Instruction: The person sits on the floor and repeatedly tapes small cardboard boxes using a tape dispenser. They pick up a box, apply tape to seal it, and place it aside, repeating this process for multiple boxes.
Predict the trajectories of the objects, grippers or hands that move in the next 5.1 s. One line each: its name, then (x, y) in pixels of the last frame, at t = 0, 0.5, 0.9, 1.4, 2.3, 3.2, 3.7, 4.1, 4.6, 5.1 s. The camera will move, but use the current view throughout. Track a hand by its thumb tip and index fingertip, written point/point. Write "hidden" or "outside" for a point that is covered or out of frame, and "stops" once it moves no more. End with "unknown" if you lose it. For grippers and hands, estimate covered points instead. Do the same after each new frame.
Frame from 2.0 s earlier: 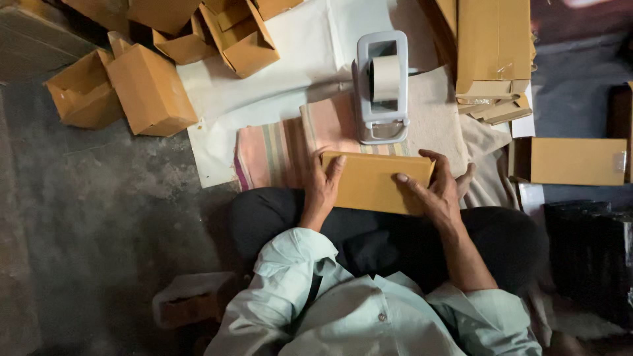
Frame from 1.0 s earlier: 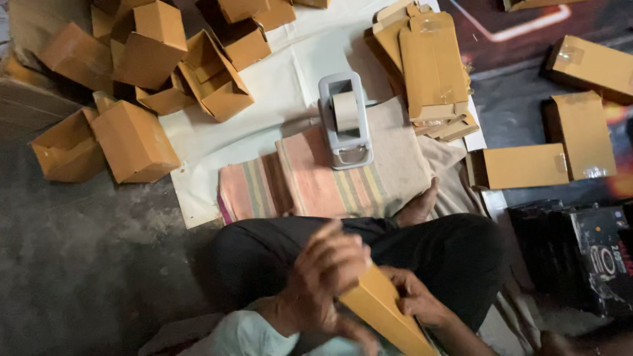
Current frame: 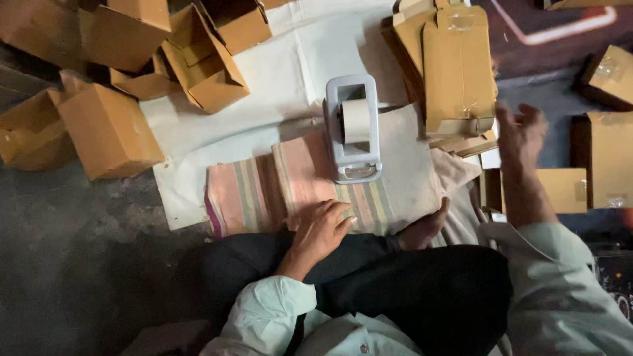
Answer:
small brown cardboard box: (458, 69) (468, 76) (410, 166) (357, 270) (353, 259) (359, 261) (354, 266) (360, 259) (360, 264) (359, 265)
left hand: (352, 220)/(348, 206) (352, 216)/(347, 205) (317, 213)/(341, 202) (329, 210)/(332, 203) (336, 228)/(311, 201) (372, 228)/(349, 213) (342, 215)/(336, 204) (346, 210)/(342, 208) (348, 211)/(339, 199) (347, 209)/(353, 196)
right hand: (500, 113)/(523, 109) (495, 107)/(497, 106) (445, 237)/(448, 210) (393, 279)/(395, 256) (383, 229)/(384, 200) (396, 212)/(381, 193) (377, 228)/(379, 222) (381, 207)/(377, 215) (399, 193)/(381, 206) (385, 213)/(376, 206)

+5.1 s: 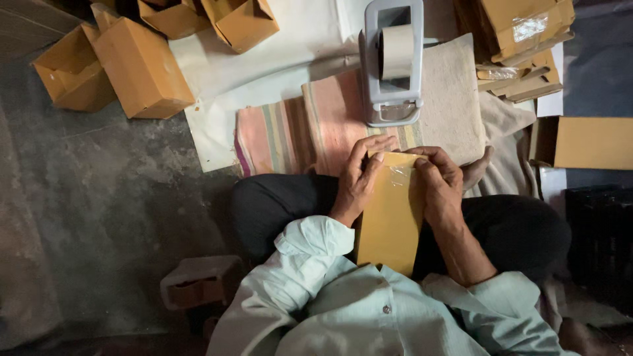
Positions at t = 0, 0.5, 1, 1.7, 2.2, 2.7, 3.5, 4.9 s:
small brown cardboard box: (390, 213) (388, 218) (395, 194) (395, 195) (396, 195) (392, 199) (397, 198) (425, 226)
left hand: (381, 153)/(389, 140) (400, 172)/(395, 162) (393, 146)/(387, 133) (396, 143)/(392, 128) (390, 140)/(392, 131) (377, 136)/(387, 131) (403, 125)/(401, 139) (446, 161)/(438, 161)
right hand: (423, 161)/(413, 154) (412, 167)/(406, 166) (436, 99)/(435, 100) (396, 89)/(404, 97) (399, 141)/(407, 131) (398, 151)/(412, 138) (400, 150)/(415, 145) (431, 192)/(427, 181)

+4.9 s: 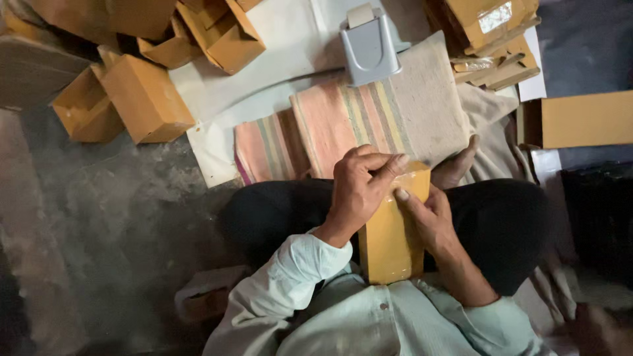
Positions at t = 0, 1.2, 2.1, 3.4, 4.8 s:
small brown cardboard box: (395, 224) (376, 259) (358, 236) hidden hidden
grey tape dispenser: (369, 45) (369, 45) (369, 45) (369, 45) (357, 98)
left hand: (401, 161)/(396, 161) (404, 205)/(370, 190) (376, 185)/(335, 187) (298, 42)/(320, 51) (312, 112)/(314, 79)
right hand: (399, 191)/(399, 180) (365, 241)/(375, 215) (381, 271)/(385, 254) (406, 7)/(385, 40) (407, 67)/(378, 49)

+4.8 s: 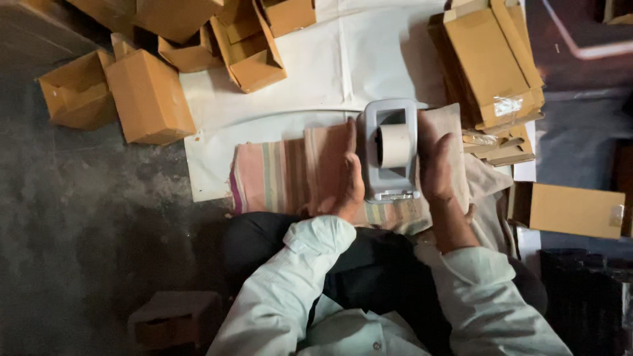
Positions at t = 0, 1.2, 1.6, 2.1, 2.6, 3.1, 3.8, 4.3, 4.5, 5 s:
grey tape dispenser: (391, 149) (389, 131) (394, 132) (395, 131) (401, 138) (395, 137) (399, 132) (393, 136) (392, 137) (397, 132)
left hand: (350, 156)/(352, 123) (364, 146)/(363, 126) (364, 146)/(359, 105) (365, 145)/(360, 104) (373, 165)/(372, 151) (371, 172)/(370, 153) (368, 155)/(362, 128) (363, 156)/(367, 143) (365, 150)/(372, 153) (367, 147)/(359, 113)
right hand: (451, 135)/(419, 109) (441, 130)/(411, 101) (443, 129)/(412, 101) (441, 131)/(413, 101) (455, 139)/(420, 104) (448, 135)/(415, 104) (446, 134)/(416, 102) (437, 134)/(414, 103) stops

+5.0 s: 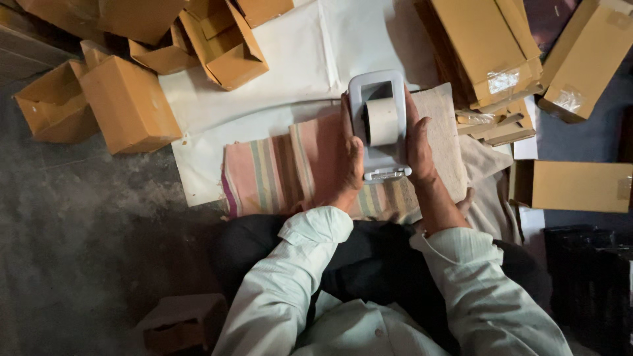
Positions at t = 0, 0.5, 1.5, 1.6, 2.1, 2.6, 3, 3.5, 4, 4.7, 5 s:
small brown cardboard box: (488, 44) (486, 30) (389, 167) (401, 189) (381, 228) (380, 244) (371, 248) (377, 253) (379, 260) (385, 261) (375, 259)
grey tape dispenser: (380, 126) (378, 139) (375, 133) stops
left hand: (354, 140)/(346, 101) (332, 151)/(328, 105) (377, 162)/(386, 162) (384, 184)/(387, 169) (356, 192)/(345, 151) (351, 200)/(362, 187) (347, 194)/(360, 178) (360, 194)/(370, 182) (366, 198)/(372, 200) (383, 218)/(376, 202) (373, 210)/(367, 194)
right hand: (427, 122)/(401, 88) (461, 77)/(540, 12) (423, 177)/(457, 124) (430, 171)/(459, 122) (396, 214)/(422, 173) (399, 206)/(408, 194) (414, 206)/(413, 189) (408, 198)/(394, 192) (406, 202)/(393, 208) (407, 203)/(411, 193) (400, 157)/(407, 148)

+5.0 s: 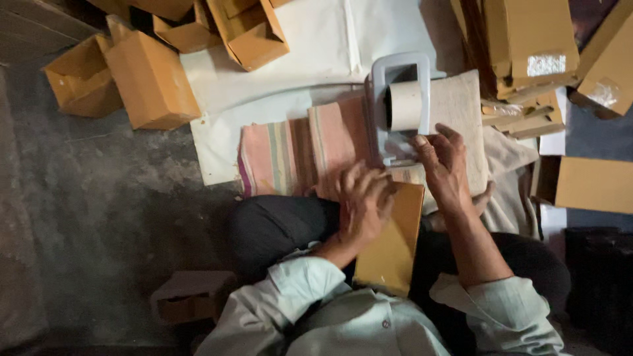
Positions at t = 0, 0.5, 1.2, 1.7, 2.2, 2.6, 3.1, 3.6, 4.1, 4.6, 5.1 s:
small brown cardboard box: (390, 238) (388, 243) (386, 243) (383, 245) (387, 241) (386, 243) (385, 243) (381, 250) (384, 249) stops
left hand: (389, 193)/(383, 177) (396, 173)/(397, 170) (402, 175)/(407, 164) (388, 191)/(401, 183) (377, 170)/(404, 167) (399, 170)/(405, 168) (405, 170)/(409, 172) (409, 184)/(406, 184) (415, 193)/(413, 187) (419, 192)/(419, 189) (421, 189)/(419, 186)
right hand: (419, 140)/(426, 133) (407, 136)/(403, 136) (404, 150)/(415, 146) (404, 185)/(420, 177) (406, 194)/(422, 186) (406, 195)/(422, 189) (404, 191)/(423, 186) (404, 203)/(423, 202) (406, 206)/(423, 211) (405, 208)/(428, 214) (401, 208)/(427, 211)

